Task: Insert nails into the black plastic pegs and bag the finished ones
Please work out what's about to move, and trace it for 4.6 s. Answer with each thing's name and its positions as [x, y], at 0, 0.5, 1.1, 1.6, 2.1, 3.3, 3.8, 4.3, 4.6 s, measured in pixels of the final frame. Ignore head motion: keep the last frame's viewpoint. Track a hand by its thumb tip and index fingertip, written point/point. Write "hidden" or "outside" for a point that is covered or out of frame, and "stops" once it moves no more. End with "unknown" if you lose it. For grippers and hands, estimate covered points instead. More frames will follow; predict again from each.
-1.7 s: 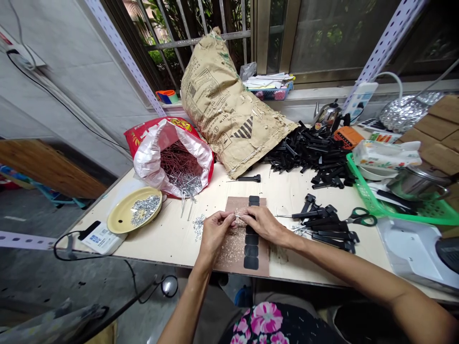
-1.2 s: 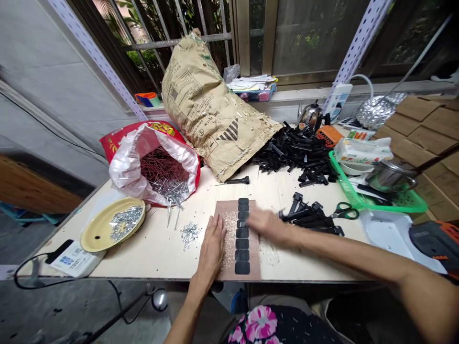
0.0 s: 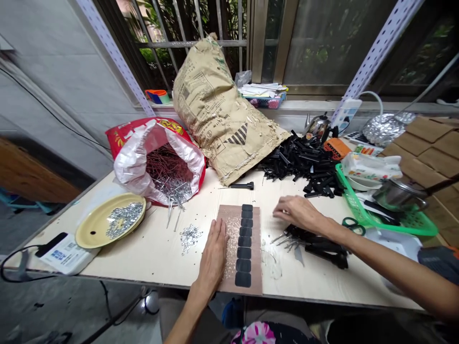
black plastic peg with nail: [242, 185] [244, 189] [247, 210] [243, 231] [247, 233] [282, 220] [272, 222] [270, 237] [269, 249]
left hand: [227, 238]/[227, 221] [176, 236]/[179, 230] [187, 229]/[188, 230] [211, 228]/[211, 226] [219, 227]/[219, 223] [233, 235]/[234, 227] [227, 236]/[224, 224] stops
right hand: [272, 214]/[275, 216] [228, 190]/[228, 192] [227, 210]/[221, 207] [224, 229]/[218, 226] [230, 230]/[227, 229] [266, 213]/[265, 216] [252, 224]/[255, 231] unknown

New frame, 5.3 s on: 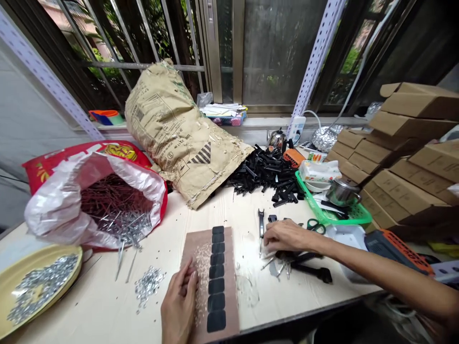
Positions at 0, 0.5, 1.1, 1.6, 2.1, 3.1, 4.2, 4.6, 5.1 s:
bunch of black plastic pegs: hidden [250, 179] [242, 186] [208, 211] [208, 207] [217, 203] [208, 213] [225, 211] [203, 209]
left hand: [196, 273]/[191, 259] [210, 242]/[205, 230] [226, 203]/[227, 202] [208, 201]/[209, 201] [207, 201]/[210, 200] [217, 205]/[215, 205] [220, 204]/[219, 206] [229, 212]/[227, 204] [215, 204]/[210, 199]
right hand: [266, 240]/[266, 242] [243, 179]/[250, 173] [244, 181]/[242, 183] [225, 195]/[222, 195] [215, 212]/[214, 203] [231, 202]/[235, 200] [243, 186]/[245, 185] [233, 189]/[232, 191] [247, 193]/[242, 193]

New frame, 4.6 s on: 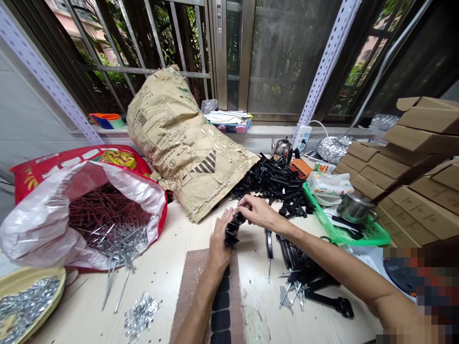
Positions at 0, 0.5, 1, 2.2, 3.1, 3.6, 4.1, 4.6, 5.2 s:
bunch of black plastic pegs: [233, 228] [210, 226] [186, 247] outside outside outside outside outside outside
left hand: [238, 230]/[236, 220] [223, 221]/[217, 214] [201, 250]/[201, 237] outside outside outside outside outside outside
right hand: [243, 203]/[241, 205] [255, 206]/[249, 205] [200, 238]/[207, 235] [77, 322]/[64, 324] [123, 315]/[121, 319] [98, 273]/[97, 251] [46, 306]/[64, 273] [37, 325]/[29, 321] [69, 321]/[71, 318]

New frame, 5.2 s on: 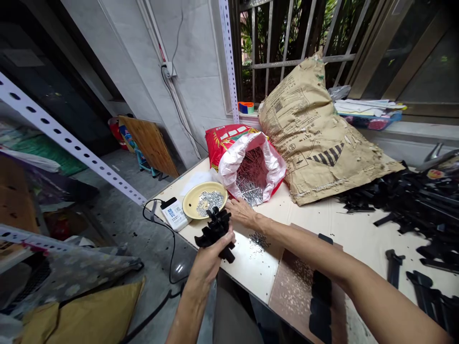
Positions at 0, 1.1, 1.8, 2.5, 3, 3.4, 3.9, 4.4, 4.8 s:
bunch of black plastic pegs: [217, 231] [217, 224] [231, 219] [229, 220] [244, 219] [245, 219] [246, 217] [234, 213] [235, 208]
left hand: [233, 233]/[231, 227] [227, 230]/[220, 223] [241, 225]/[234, 217] [244, 224]/[238, 223] [261, 228]/[252, 225] [261, 226]/[253, 223] [260, 220]/[257, 214] [245, 210]/[243, 208] [247, 214]/[240, 209]
right hand: [228, 212]/[227, 211] [246, 204]/[244, 203] [243, 206]/[241, 196] [258, 192]/[257, 177] [253, 194]/[249, 187] [249, 201]/[245, 197] [263, 185]/[258, 180] [262, 194]/[262, 199] [275, 184]/[269, 185]

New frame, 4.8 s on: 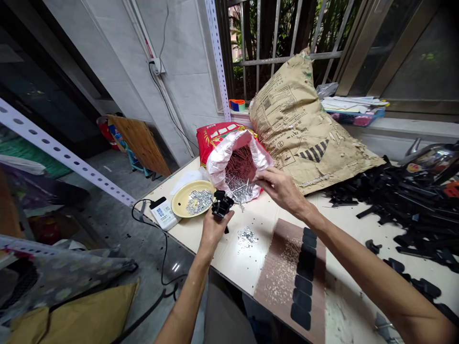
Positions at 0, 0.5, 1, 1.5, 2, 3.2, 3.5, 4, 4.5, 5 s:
bunch of black plastic pegs: [222, 206] [228, 205] [238, 198] [242, 193] [243, 191] [258, 182] [299, 202] [318, 208] [313, 211] [313, 211]
black plastic peg with nail: hidden hidden hidden hidden hidden hidden hidden hidden [341, 242] [327, 248]
left hand: [234, 212]/[227, 207] [241, 213]/[236, 208] [251, 207]/[244, 201] [248, 196]/[244, 193] [252, 189]/[245, 178] [272, 187]/[267, 183] [298, 210]/[313, 194] [322, 218]/[335, 198] [329, 256]/[355, 240] [243, 256]/[242, 252]
right hand: [258, 183]/[252, 183] [253, 186]/[250, 195] [238, 203]/[234, 201] [243, 193]/[241, 189] [240, 197]/[239, 188] [260, 205]/[257, 187] [330, 208]/[326, 198] [360, 210]/[355, 208] [343, 226]/[330, 217] [310, 241]/[303, 225]

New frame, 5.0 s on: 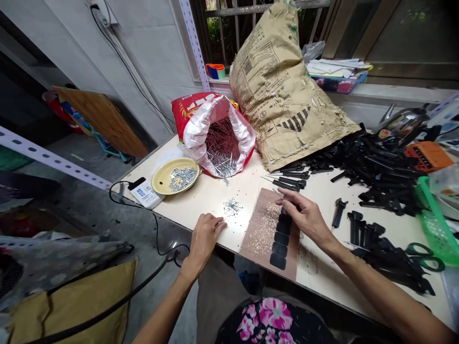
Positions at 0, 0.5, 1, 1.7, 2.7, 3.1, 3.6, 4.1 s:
black plastic peg with nail: [298, 207] [271, 222] [273, 225] [280, 226] [284, 225] [287, 224] [324, 207] [314, 249]
left hand: [225, 224]/[225, 221] [222, 220]/[226, 217] [227, 216]/[228, 218] [244, 217]/[245, 214] [253, 215]/[254, 214] [257, 215]/[257, 216] [267, 229]/[271, 214] [266, 229]/[272, 214]
right hand: [284, 203]/[278, 191] [257, 219]/[249, 216] [255, 222]/[246, 217] [258, 221]/[251, 218] [262, 220]/[259, 218] [267, 221]/[263, 220] [303, 200]/[300, 201] [295, 228]/[297, 233]

